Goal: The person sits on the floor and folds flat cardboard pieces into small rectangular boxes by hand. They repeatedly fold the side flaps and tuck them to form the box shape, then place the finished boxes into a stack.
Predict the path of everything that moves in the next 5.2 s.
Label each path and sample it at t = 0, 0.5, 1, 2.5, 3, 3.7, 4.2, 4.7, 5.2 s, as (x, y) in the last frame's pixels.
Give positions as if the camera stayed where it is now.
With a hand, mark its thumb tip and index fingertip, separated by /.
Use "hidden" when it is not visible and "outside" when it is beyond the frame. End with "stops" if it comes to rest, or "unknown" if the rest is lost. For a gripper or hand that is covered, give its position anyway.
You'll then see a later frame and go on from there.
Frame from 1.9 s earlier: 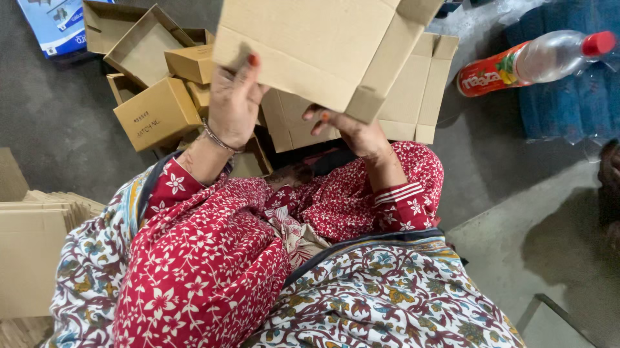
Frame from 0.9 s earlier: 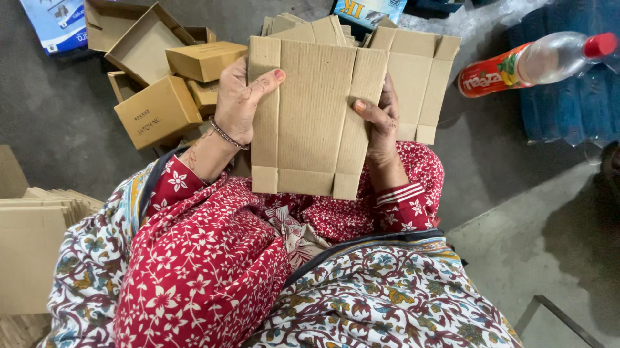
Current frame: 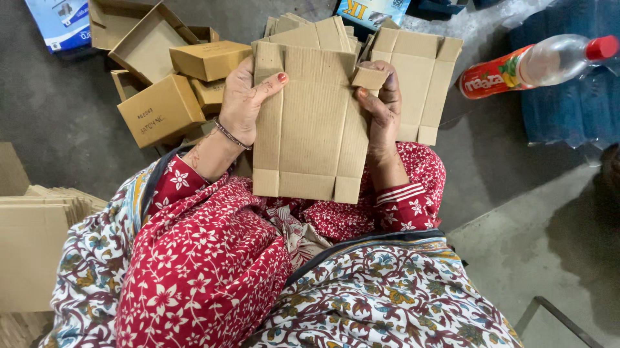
bunch of flat cardboard box blanks: (311, 122) (314, 130) (311, 136) (440, 64) (410, 85) stops
bunch of flat cardboard box blanks: (310, 35) (310, 35) (310, 35) (310, 35) (310, 35) (308, 85) (315, 70) (330, 62) (315, 113)
left hand: (282, 79)/(281, 60) (285, 94)/(276, 82) (289, 100)/(278, 96) (276, 97)/(273, 51) (283, 107)/(280, 70) (285, 110)/(279, 77) (285, 92)/(278, 48) (289, 89)/(274, 41) (283, 85)/(283, 78)
right hand: (361, 95)/(372, 68) (357, 94)/(366, 81) (350, 99)/(355, 100) (473, 77)/(512, 34) (432, 78)/(469, 44) (342, 84)/(349, 52) (350, 72)/(356, 50) (353, 87)/(381, 51) (372, 107)/(374, 59)

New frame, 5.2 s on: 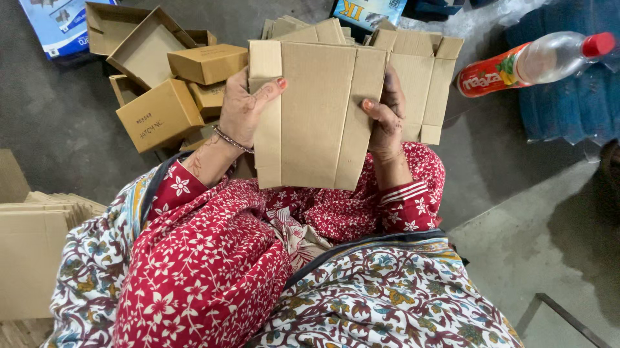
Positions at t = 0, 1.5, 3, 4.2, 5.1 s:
bunch of flat cardboard box blanks: (314, 114) (296, 37) (316, 129) (411, 83) (409, 79)
bunch of flat cardboard box blanks: (310, 32) (310, 32) (310, 32) (310, 32) (306, 86)
left hand: (281, 87)/(281, 80) (232, 59)/(240, 49) (281, 91)/(273, 102) (280, 106)/(278, 75) (283, 113)/(275, 86)
right hand: (371, 107)/(372, 59) (329, 124)/(320, 95) (355, 91)/(362, 83) (436, 84)/(461, 53) (338, 89)/(341, 54)

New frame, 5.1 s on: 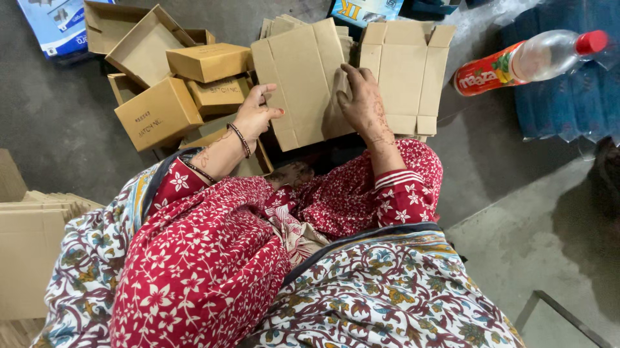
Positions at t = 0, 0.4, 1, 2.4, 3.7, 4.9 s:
bunch of flat cardboard box blanks: (304, 85) (304, 77) (343, 57) (320, 125) (306, 98) (299, 109)
left hand: (282, 113)/(273, 86) (274, 103)/(257, 71) (302, 105)/(287, 63) (287, 90)/(278, 77) (270, 89)/(265, 70) (259, 70)/(249, 53)
right hand: (336, 88)/(339, 54) (340, 81)/(351, 43) (355, 66)/(382, 38) (360, 90)/(361, 70) (379, 73)/(364, 52) (341, 100)/(344, 61)

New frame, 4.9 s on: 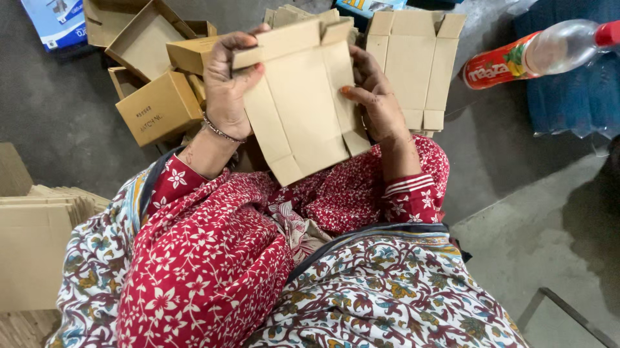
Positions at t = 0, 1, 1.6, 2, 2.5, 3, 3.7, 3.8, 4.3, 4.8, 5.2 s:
bunch of flat cardboard box blanks: (302, 104) (410, 72) (417, 71) stops
bunch of flat cardboard box blanks: (281, 60) (281, 60) (309, 78) (315, 61) (350, 50) (306, 91) (314, 116) (315, 118) (313, 124) (345, 30) (287, 41)
left hand: (262, 63)/(251, 46) (285, 98)/(279, 62) (287, 100)/(274, 74) (272, 76)/(258, 49) (314, 99)/(301, 63) (266, 63)/(273, 55) (282, 80)/(272, 52) (289, 80)/(283, 67) (282, 86)/(278, 66) (272, 86)/(264, 42) (223, 54)/(228, 45)
right hand: (346, 93)/(349, 53) (422, 58)/(450, 16) (344, 81)/(346, 40) (346, 66)/(351, 36) (357, 58)/(380, 23) (354, 95)/(349, 52) (357, 81)/(357, 76) (355, 81)/(356, 77) (352, 83)/(347, 64) (398, 60)/(400, 42) (337, 101)/(331, 83)

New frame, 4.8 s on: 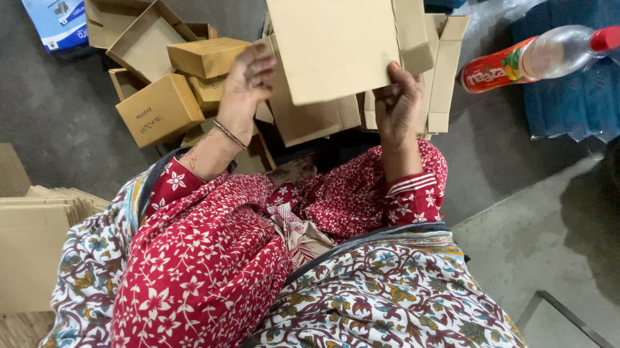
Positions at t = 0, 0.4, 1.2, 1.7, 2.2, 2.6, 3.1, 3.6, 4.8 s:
bunch of flat cardboard box blanks: (344, 34) (287, 44) (310, 116) (316, 121) (307, 113) (404, 68) (411, 74) stops
bunch of flat cardboard box blanks: (310, 118) (310, 118) (310, 118) (310, 118) (310, 118) (310, 118) (310, 118) (303, 83) (324, 59)
left hand: (272, 88)/(264, 45) (223, 56)/(228, 47) (274, 84)/(272, 67) (285, 86)/(277, 79) (268, 70)/(261, 60) (273, 78)/(263, 42) (284, 101)/(281, 68) (288, 107)/(280, 76) (283, 84)/(271, 51)
right hand: (396, 63)/(398, 46) (337, 104)/(331, 86) (360, 98)/(361, 59) (362, 81)/(361, 84) (347, 87)/(348, 56) (442, 70)/(456, 33) (432, 65)/(468, 35) (336, 80)/(338, 42) (344, 71)/(373, 34)

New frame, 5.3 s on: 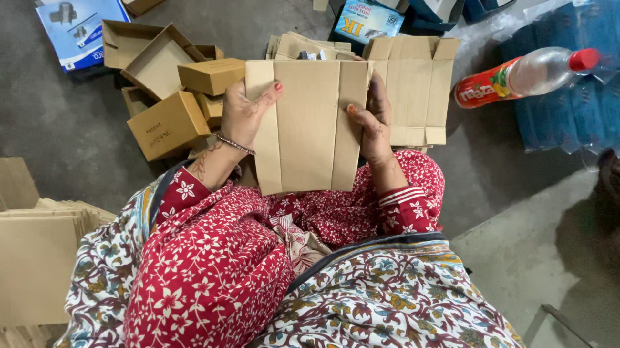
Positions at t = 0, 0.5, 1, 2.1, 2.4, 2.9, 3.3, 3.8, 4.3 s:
bunch of flat cardboard box blanks: (307, 126) (317, 138) (315, 131) (308, 133) (315, 136) (298, 124) (412, 72) (406, 90) (423, 63)
left hand: (279, 87)/(279, 89) (289, 105)/(281, 97) (270, 95)/(262, 57) (279, 100)/(276, 79) (286, 100)/(280, 85) (260, 83)/(251, 63) (263, 91)/(258, 61) (274, 93)/(274, 70) (205, 60)/(200, 36)
right hand: (354, 110)/(360, 67) (357, 103)/(356, 90) (355, 90)/(349, 78) (354, 104)/(354, 92) (355, 94)/(358, 90) (332, 105)/(335, 75) (440, 90)/(459, 49) (427, 97)/(462, 59) (441, 51)/(465, 18)

